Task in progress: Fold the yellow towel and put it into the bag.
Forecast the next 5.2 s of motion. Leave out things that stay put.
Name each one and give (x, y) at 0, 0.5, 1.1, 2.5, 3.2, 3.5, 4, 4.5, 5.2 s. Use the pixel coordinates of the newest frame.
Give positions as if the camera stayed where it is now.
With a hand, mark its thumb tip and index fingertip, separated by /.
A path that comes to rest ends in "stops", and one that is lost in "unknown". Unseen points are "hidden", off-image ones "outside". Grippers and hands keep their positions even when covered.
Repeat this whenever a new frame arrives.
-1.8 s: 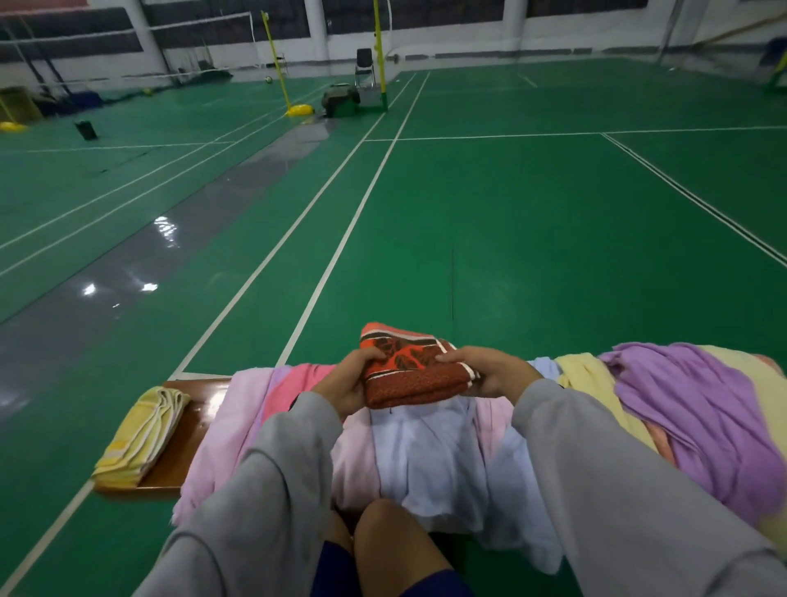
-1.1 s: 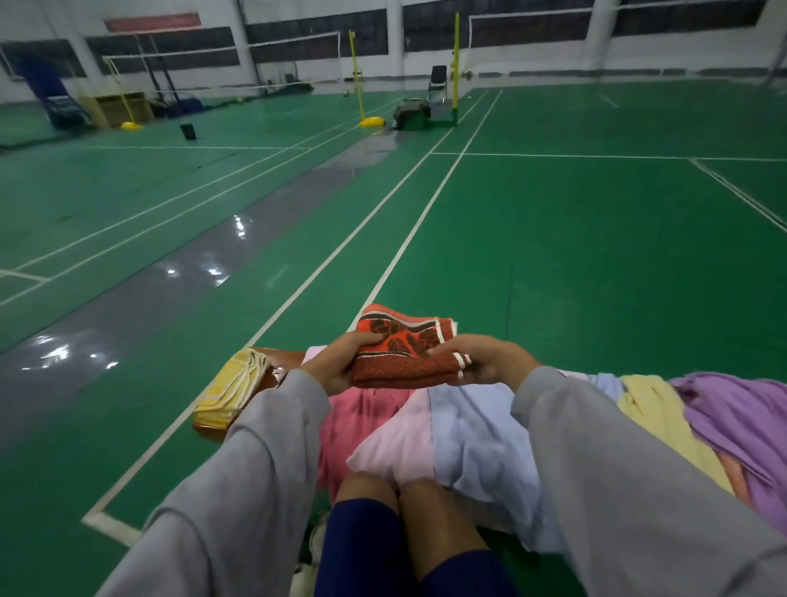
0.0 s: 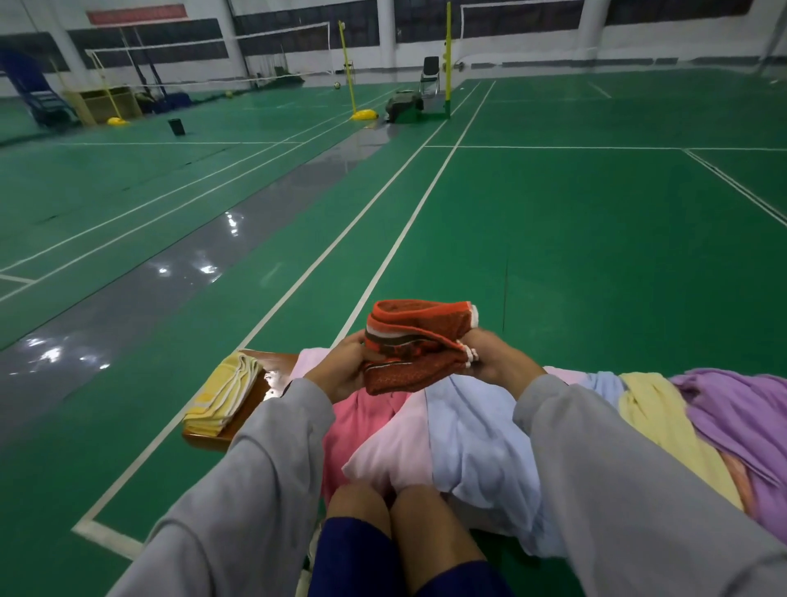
orange patterned towel: (416, 345) (410, 342) (344, 368) (318, 389) (308, 397) (314, 396) (326, 395) (339, 394) (248, 456)
yellow towel with white stripes: (223, 394) (223, 394) (223, 394) (236, 372) (304, 331) (312, 382) (319, 379) (323, 347) (200, 449)
left hand: (388, 367)/(401, 342) (379, 360)/(391, 344) (324, 352)/(328, 357) (228, 379)/(226, 386) (269, 328)/(275, 333) (286, 394)/(277, 392) (309, 369)/(291, 377) (308, 340)/(307, 345) (164, 452)/(181, 449)
right hand: (447, 348)/(438, 342) (442, 325)/(437, 333) (369, 363)/(368, 361) (341, 384)/(340, 381) (311, 331)/(321, 340) (335, 389)/(353, 394) (331, 378)/(346, 375) (335, 335)/(337, 346) (215, 447)/(221, 444)

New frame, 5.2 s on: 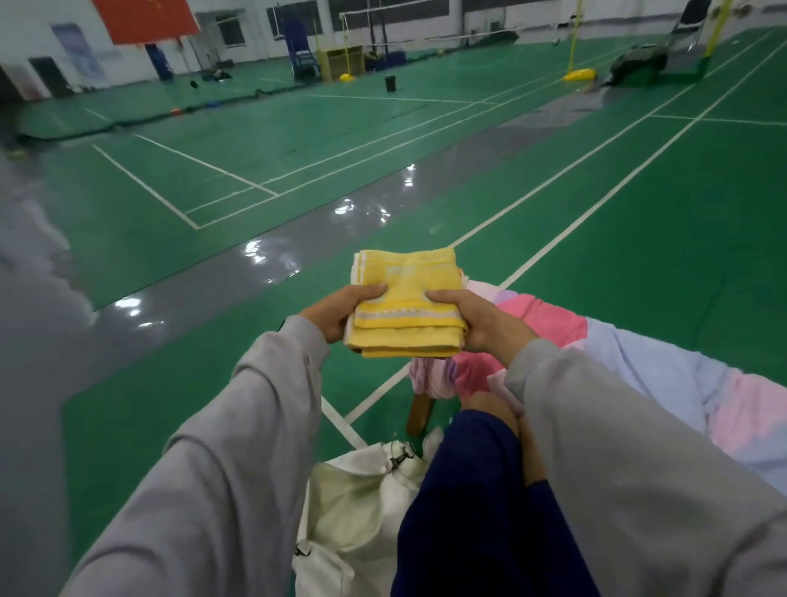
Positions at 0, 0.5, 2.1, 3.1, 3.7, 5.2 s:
orange patterned towel: (428, 326) (372, 340) (322, 431) (314, 437) (318, 497) (282, 522)
yellow towel with white stripes: (406, 302) (339, 384) (310, 472) (300, 475) (316, 538) (270, 553)
white zippered bag: (357, 517) (357, 517) (334, 549) (325, 545) (303, 513) (307, 522)
left hand: (388, 291)/(393, 298) (328, 384)/(331, 385) (315, 544)/(304, 541) (343, 526)/(330, 533) (342, 583)/(344, 554) (322, 568)/(319, 542)
right hand: (421, 299)/(419, 305) (349, 377)/(362, 373) (315, 467)/(318, 456) (306, 473)/(308, 465) (328, 528)/(331, 520) (318, 548)/(312, 538)

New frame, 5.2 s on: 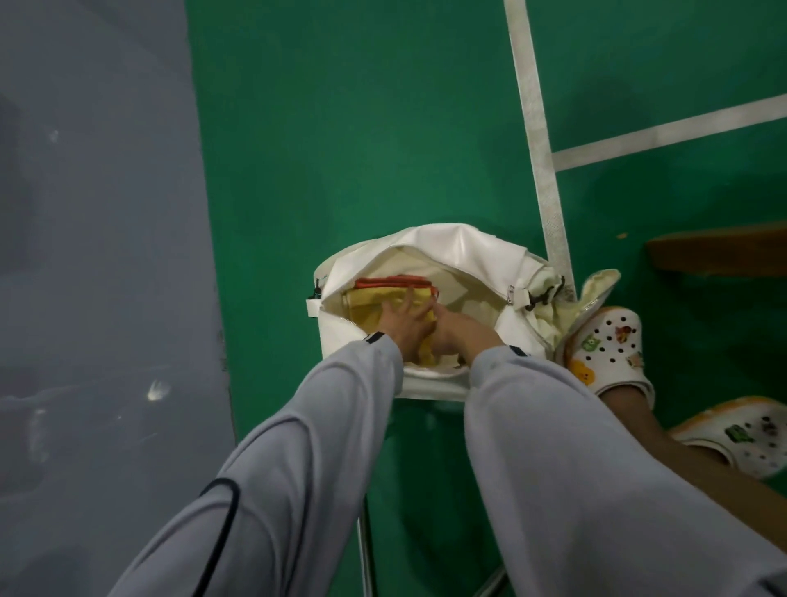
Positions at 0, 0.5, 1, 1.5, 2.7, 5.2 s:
orange patterned towel: (393, 283) (397, 282) (391, 281) (377, 282) (395, 283) hidden
yellow towel with white stripes: (369, 308) (359, 303) (362, 306) (361, 308) (371, 309) (410, 316)
white zippered bag: (424, 308) (434, 310) (438, 307) (438, 308) (435, 304) (444, 302)
left hand: (421, 355)/(431, 318) (417, 344)/(405, 300) (424, 342)/(424, 314) (418, 351)/(423, 313) (424, 361)/(419, 351) (379, 334)/(374, 298)
right hand: (423, 356)/(423, 324) (454, 371)/(463, 369) (464, 340)/(501, 294) (463, 340)/(477, 292) (448, 343)/(464, 284) unknown

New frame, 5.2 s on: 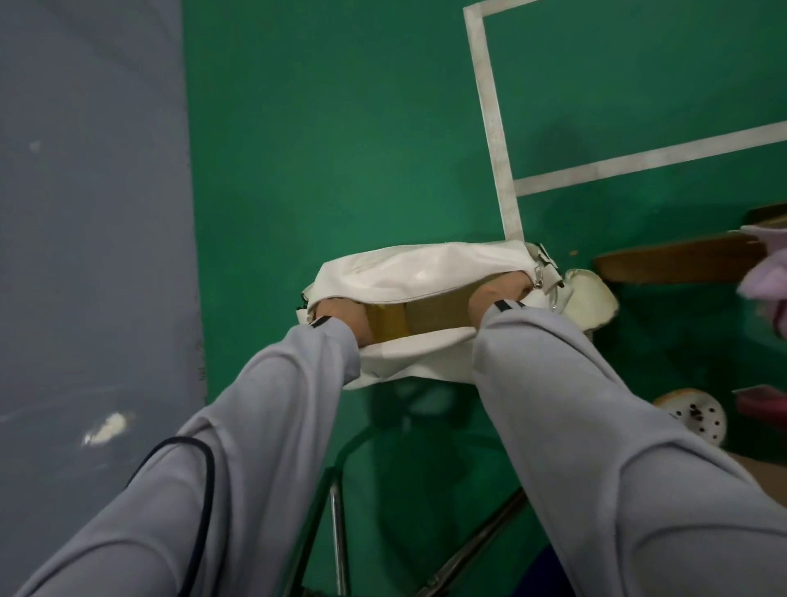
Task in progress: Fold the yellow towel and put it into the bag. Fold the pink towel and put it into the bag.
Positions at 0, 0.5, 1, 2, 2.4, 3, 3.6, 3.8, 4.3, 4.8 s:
yellow towel with white stripes: (387, 320) (387, 320) (388, 320) (396, 316) (398, 328) (404, 366) hidden hidden hidden hidden
white zippered bag: (421, 310) (429, 298) (438, 290) outside stops
light pink towel with three stripes: (766, 271) (766, 271) (766, 271) (766, 271) (766, 271) (766, 271) (766, 271) (766, 271) outside outside
left hand: (361, 335)/(356, 302) (387, 274)/(384, 262) (400, 261)/(400, 260) (405, 316)/(402, 312) (407, 299)/(407, 296) (615, 165)/(609, 147) unknown

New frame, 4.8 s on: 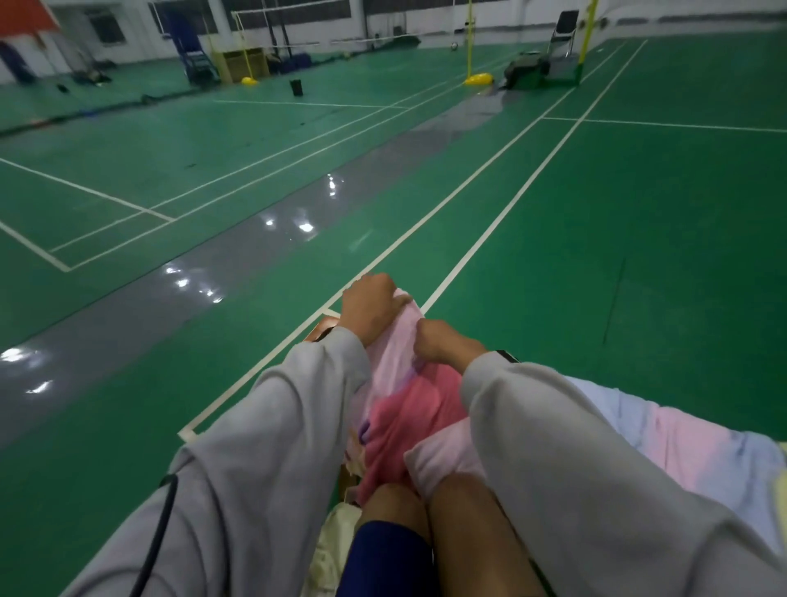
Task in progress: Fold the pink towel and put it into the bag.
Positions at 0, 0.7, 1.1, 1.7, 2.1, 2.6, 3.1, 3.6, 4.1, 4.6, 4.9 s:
light pink towel with three stripes: (393, 351) (411, 295) (403, 277) (416, 276) (423, 265) (417, 284) (404, 277) (410, 288) (416, 301) (411, 279) (402, 288)
left hand: (407, 292)/(384, 304) (426, 162)/(429, 173) (403, 123)/(412, 109) (354, 182)/(341, 168) (336, 188)/(331, 193) (325, 181)/(305, 201) (284, 165)/(282, 179) (285, 207)/(274, 189) (318, 233)/(313, 233) (316, 211)/(290, 209) (312, 220)/(305, 213)
right hand: (418, 365)/(419, 349) (434, 328)/(436, 333) (420, 318)/(403, 324) (434, 235)/(433, 241) (503, 167)/(496, 176) (563, 194)/(565, 197) (498, 194)/(485, 215) (513, 199)/(533, 198) (514, 236)/(515, 228) (548, 186)/(536, 196) (538, 198)/(523, 196)

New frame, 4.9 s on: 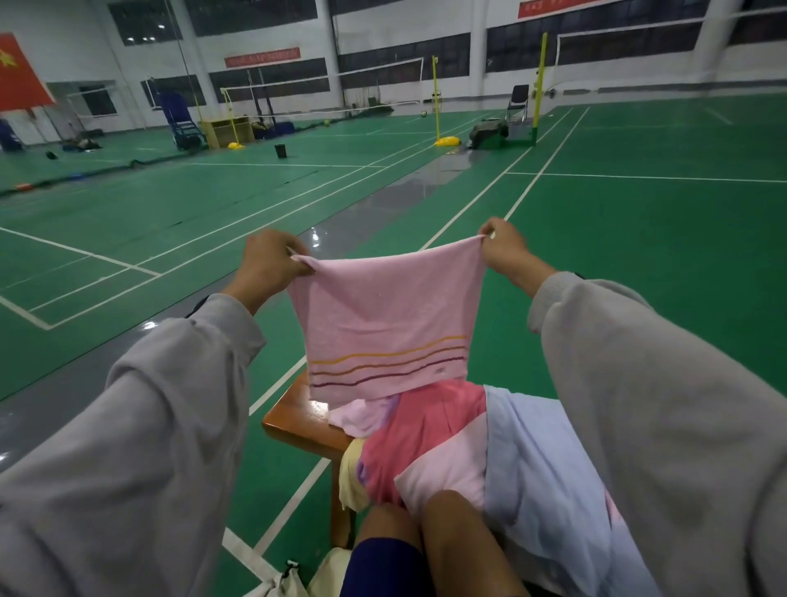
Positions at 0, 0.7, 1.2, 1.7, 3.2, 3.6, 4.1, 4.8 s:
light pink towel with three stripes: (387, 322) (386, 337) (404, 332) (440, 299) (446, 421) (409, 418) (426, 418) (503, 424)
left hand: (311, 267)/(305, 261) (302, 271)/(285, 270) (319, 292)/(311, 297) (338, 259)/(346, 262) (394, 399)/(372, 404) (394, 428)/(363, 428) (400, 393)/(395, 393) (514, 419)/(504, 406)
right hand: (493, 244)/(481, 242) (445, 299)/(447, 296) (510, 257)/(502, 266) (552, 230)/(540, 230) (512, 403)/(513, 409) (421, 400)/(422, 406) (397, 361)/(404, 386) (501, 390)/(503, 388)

